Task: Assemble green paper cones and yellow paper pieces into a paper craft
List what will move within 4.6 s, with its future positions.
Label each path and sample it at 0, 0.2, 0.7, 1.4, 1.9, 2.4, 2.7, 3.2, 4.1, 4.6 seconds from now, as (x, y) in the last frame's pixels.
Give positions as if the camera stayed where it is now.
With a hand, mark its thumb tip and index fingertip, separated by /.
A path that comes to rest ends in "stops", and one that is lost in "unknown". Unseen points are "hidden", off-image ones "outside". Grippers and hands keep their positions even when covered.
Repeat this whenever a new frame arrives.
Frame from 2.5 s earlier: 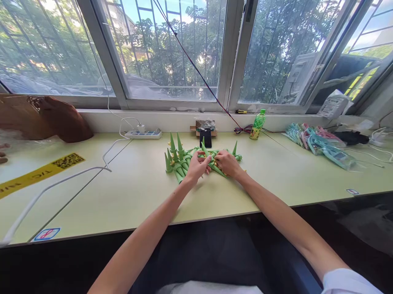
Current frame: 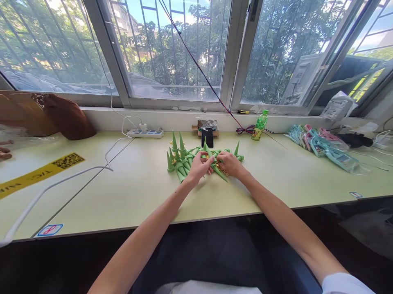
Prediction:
right hand: (221, 163)/(218, 165) (221, 163)/(217, 164) (221, 161)/(217, 164) (220, 162)/(217, 167) (220, 162)/(217, 162) (221, 163)/(217, 160) (220, 160)/(217, 159) (219, 154)/(215, 154) (220, 153)/(221, 151) (223, 158)/(221, 157)

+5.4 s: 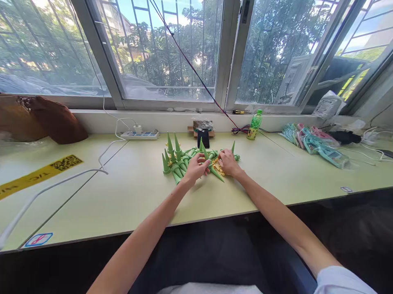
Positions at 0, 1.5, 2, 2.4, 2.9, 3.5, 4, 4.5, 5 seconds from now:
small yellow paper piece: hidden (210, 152) (209, 154) (209, 154) (207, 154) (208, 155) (208, 156) (209, 159) (208, 161)
left hand: (215, 159)/(207, 158) (211, 153)/(208, 158) (211, 153)/(207, 158) (211, 153)/(207, 158) (208, 153)/(207, 156) (209, 156)/(207, 156) stops
right hand: (218, 160)/(217, 160) (211, 153)/(212, 154) (211, 153)/(212, 154) (211, 153)/(212, 155) (209, 154)/(209, 155) (209, 155)/(209, 157) (210, 154)/(212, 161) (211, 153)/(215, 163) (208, 155)/(212, 164)

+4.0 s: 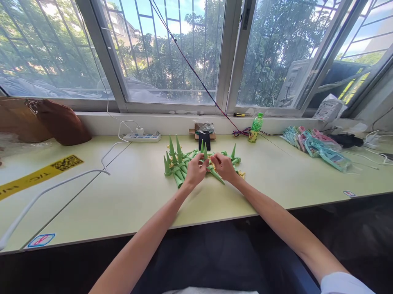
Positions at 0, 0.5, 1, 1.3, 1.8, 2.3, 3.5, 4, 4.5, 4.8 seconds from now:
green paper cone: (205, 153) (207, 152) (205, 153) (208, 154) (208, 157) (209, 158) (210, 165) (211, 159) stops
left hand: (212, 159)/(210, 160) (210, 160)/(210, 159) (211, 160)/(210, 159) (211, 163)/(211, 159) (210, 163)/(211, 159) (209, 163)/(209, 157) (213, 162)/(210, 155) (212, 164)/(212, 156) (218, 164)/(212, 158) (217, 163)/(210, 162)
right hand: (211, 156)/(214, 164) (212, 155)/(216, 165) (210, 158)/(213, 166) (212, 156)/(216, 167) (211, 155)/(215, 168) (214, 154)/(218, 165) (213, 155)/(219, 166) (214, 154)/(220, 168) stops

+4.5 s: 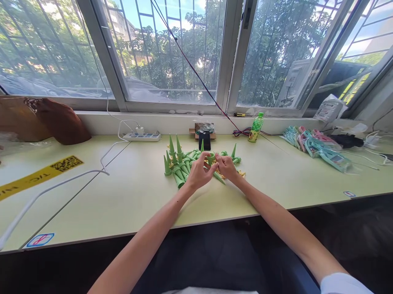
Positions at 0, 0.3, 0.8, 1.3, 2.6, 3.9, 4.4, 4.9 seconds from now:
green paper cone: (218, 176) (217, 176) hidden hidden (211, 173) stops
left hand: (218, 164)/(212, 158) (217, 162)/(211, 162) (217, 163)/(212, 166) (216, 163)/(212, 169) (215, 163)/(210, 152) (212, 155)/(209, 160) (215, 160)/(210, 157) (212, 162)/(211, 157)

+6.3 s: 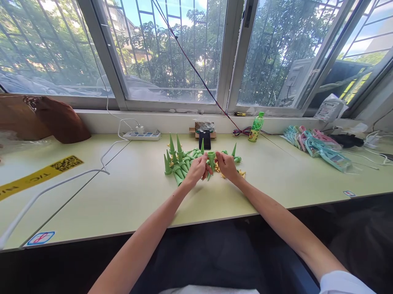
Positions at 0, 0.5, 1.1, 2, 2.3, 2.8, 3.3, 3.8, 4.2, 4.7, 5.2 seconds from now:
left hand: (209, 151)/(211, 163) (209, 150)/(211, 161) (210, 152)/(212, 160) (213, 164)/(214, 154) (213, 166)/(211, 150) (214, 165)/(212, 154) (217, 161)/(215, 155) (217, 158)/(216, 163) (219, 161)/(213, 165) (220, 165)/(215, 165) (217, 167)/(214, 162)

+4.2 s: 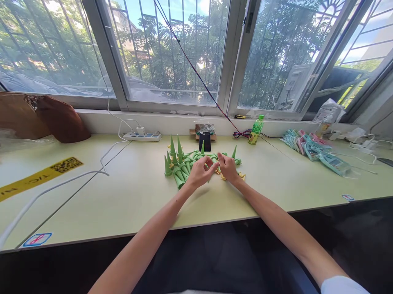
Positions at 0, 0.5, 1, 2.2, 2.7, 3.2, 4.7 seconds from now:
left hand: (220, 163)/(213, 167) (221, 167)/(215, 167) (217, 169)/(214, 164) (211, 165)/(213, 161) (210, 155)/(210, 172) (212, 155)/(212, 170) (212, 166)/(216, 163)

